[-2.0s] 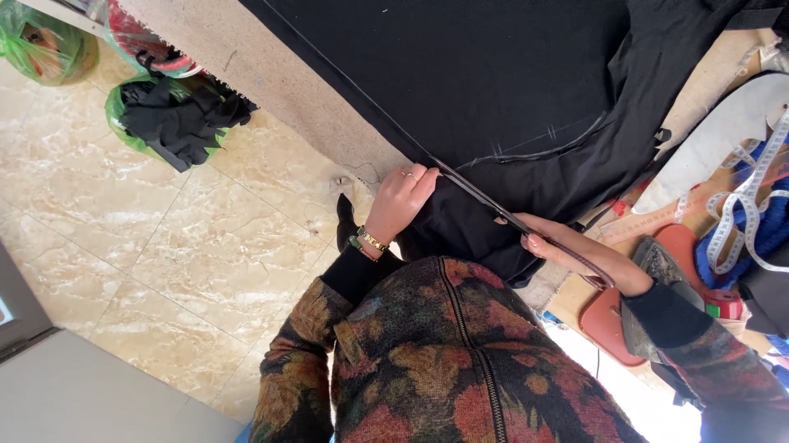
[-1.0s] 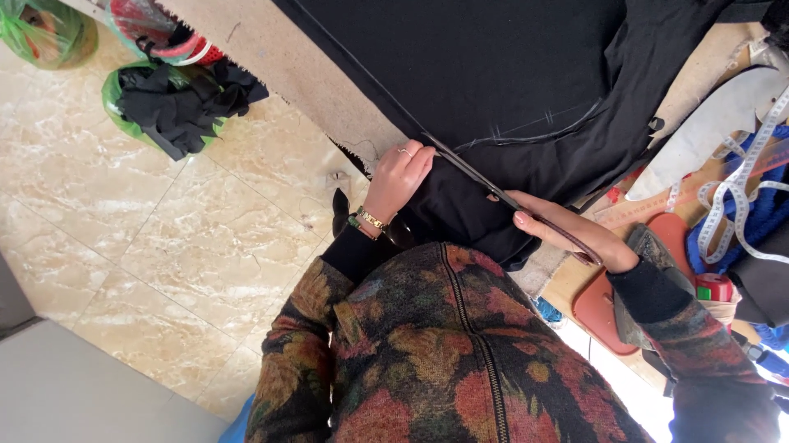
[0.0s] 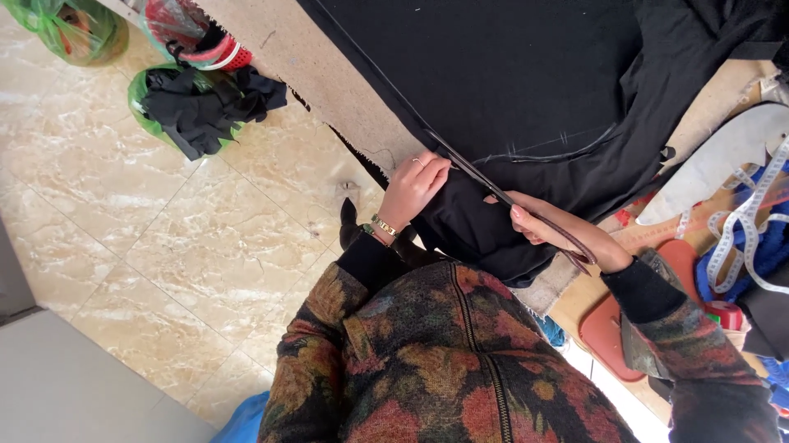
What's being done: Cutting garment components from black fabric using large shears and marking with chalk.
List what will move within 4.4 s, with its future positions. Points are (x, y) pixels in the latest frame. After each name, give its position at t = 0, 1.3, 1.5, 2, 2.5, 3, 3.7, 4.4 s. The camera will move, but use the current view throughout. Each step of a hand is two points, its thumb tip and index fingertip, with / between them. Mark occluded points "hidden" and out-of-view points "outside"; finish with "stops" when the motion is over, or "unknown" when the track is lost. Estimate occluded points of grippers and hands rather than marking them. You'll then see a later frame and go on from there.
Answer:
large tailor's shears: (505, 199) (485, 188) (479, 181) (471, 175) (449, 146) (427, 118) (394, 79) (375, 63)
thin black fabric strip: hidden (404, 115) (403, 114) (405, 120) (405, 119) (397, 109) (388, 105) (375, 97)
left hand: (445, 164)/(446, 166) (421, 143)/(418, 143) (420, 144)/(418, 144) (419, 143)/(417, 144) (417, 148)/(416, 148) (415, 152)/(413, 152) (414, 155)/(411, 156) (417, 157)/(412, 159)
right hand: (510, 206)/(484, 197) (497, 189)/(477, 215) (485, 179)/(469, 208) (476, 172)/(456, 193) (446, 136)/(444, 169) (425, 113)/(431, 149) (392, 73)/(407, 113) (370, 47)/(383, 92)

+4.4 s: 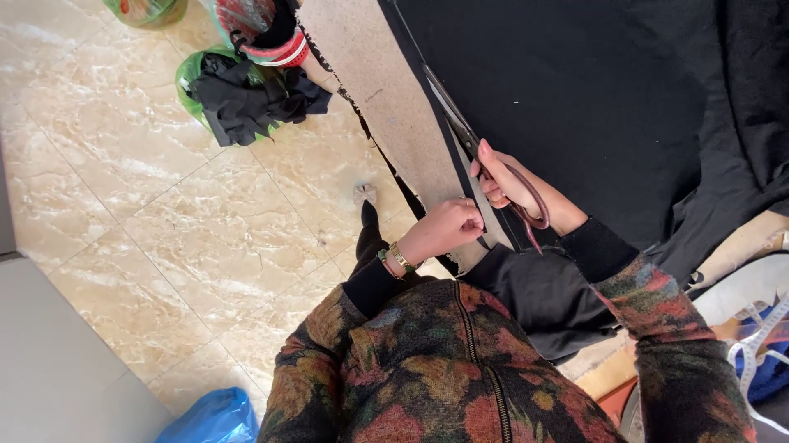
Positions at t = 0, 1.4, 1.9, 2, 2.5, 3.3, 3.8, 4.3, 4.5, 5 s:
large tailor's shears: (477, 150) (447, 72) (445, 69) (447, 72) (568, 187) (459, 201) (358, 131) (357, 102) (355, 95) (322, 58)
thin black fabric strip: (457, 169) (451, 146) (450, 144) (452, 146) (446, 151) stops
left hand: (482, 232)/(477, 232) (484, 236)/(477, 235) (483, 232)/(477, 233) (484, 232)/(476, 233) (479, 201)/(478, 160) (371, 52)/(362, 15) (339, 42)/(343, 12) outside outside outside
right hand: (480, 139)/(473, 173) (445, 58)/(445, 101) (438, 56)/(446, 96) (441, 58)/(449, 98) (577, 195)/(554, 208) (463, 205)/(436, 210) (373, 110)/(343, 165) (369, 103)/(337, 128) (365, 95)/(340, 107) (325, 59)/(317, 63)

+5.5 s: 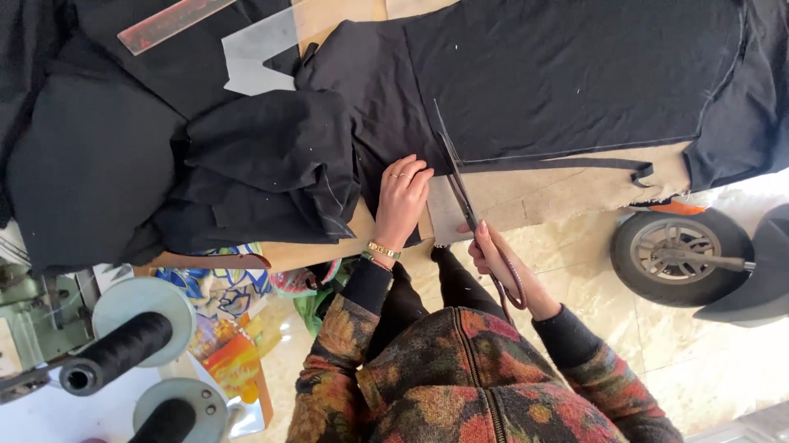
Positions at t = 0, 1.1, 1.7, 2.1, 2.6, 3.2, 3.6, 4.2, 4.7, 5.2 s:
large tailor's shears: (475, 228) (455, 180) (438, 135) (432, 110) (427, 94) (516, 172) (694, 198) outside outside outside
left hand: (427, 176)/(431, 171) (416, 172)/(421, 168) (415, 172)/(421, 170) (415, 172)/(419, 170) (416, 173)/(420, 171) (422, 176)/(423, 156) (570, 187)/(571, 168) (615, 168)/(606, 159) outside outside
right hand: (481, 220)/(460, 238) (458, 172)/(442, 196) (437, 125)/(431, 158) (432, 103)/(423, 134) (424, 81)/(412, 119) (528, 181)/(502, 191) (675, 214)/(681, 214) (770, 159)/outside outside outside

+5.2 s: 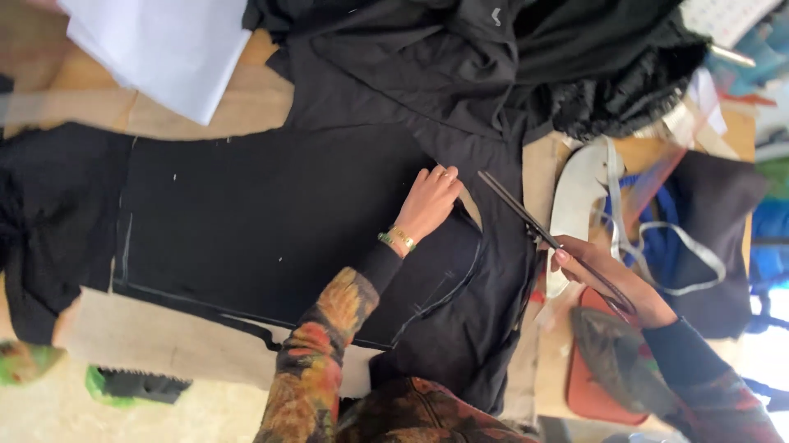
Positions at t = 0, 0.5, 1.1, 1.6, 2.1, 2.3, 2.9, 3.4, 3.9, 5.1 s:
large tailor's shears: (551, 242) (501, 166) (469, 108) (465, 110) (461, 113) (445, 115) (424, 114) (392, 118) (394, 121) (357, 126)
left hand: (443, 188)/(449, 195) (445, 204)/(450, 180) (418, 154)/(404, 139) (400, 149)/(369, 131) (397, 149)/(364, 130) (384, 148)/(349, 131) (361, 150)/(327, 132) (317, 157)/(283, 140) (309, 158)/(277, 139) (252, 160)/(219, 142)
right hand: (555, 251)/(553, 275) (505, 168)/(480, 175) (474, 119)/(450, 122) (473, 121)/(450, 119) (468, 124)/(445, 129) (455, 122)/(434, 129) (431, 122)/(413, 131) (399, 123)/(382, 133) (399, 122)/(393, 137) (358, 128)/(364, 137)

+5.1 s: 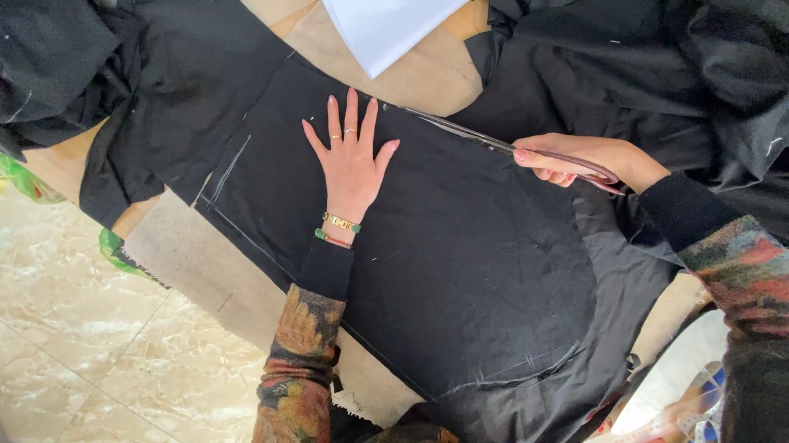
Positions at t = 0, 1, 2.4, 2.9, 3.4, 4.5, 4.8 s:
large tailor's shears: (513, 149) (486, 144) (461, 134) (454, 138) (449, 137) (414, 118) (410, 118)
left hand: (400, 137)/(375, 99) (376, 124)/(349, 86) (350, 108)/(316, 66) (349, 110)/(310, 69) (348, 111)/(309, 71) (341, 105)/(299, 68) (341, 104)/(297, 68)
right hand: (518, 154)/(508, 161) (483, 152)/(518, 158) (460, 149)/(456, 143) (452, 148)/(459, 139) (445, 142)/(453, 136) (412, 134)/(445, 147) (410, 130)/(445, 145)

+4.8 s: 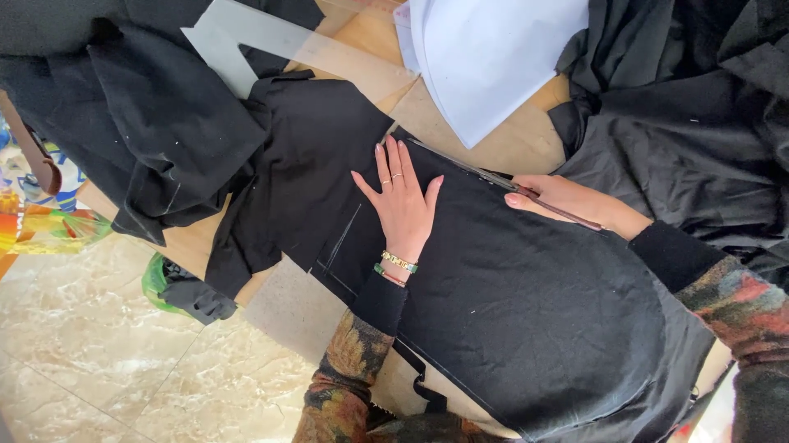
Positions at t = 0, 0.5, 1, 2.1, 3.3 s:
large tailor's shears: (510, 187) (491, 184) (484, 187) outside outside
left hand: (441, 173)/(402, 142) (441, 174)/(402, 143) (443, 173)/(402, 142) (558, 329)/(579, 297) (561, 428)/(568, 407)
right hand: (505, 195)/(533, 206) (487, 194)/(520, 204) (477, 192)/(512, 205) (627, 430)/(659, 437) (592, 408)/(621, 397)

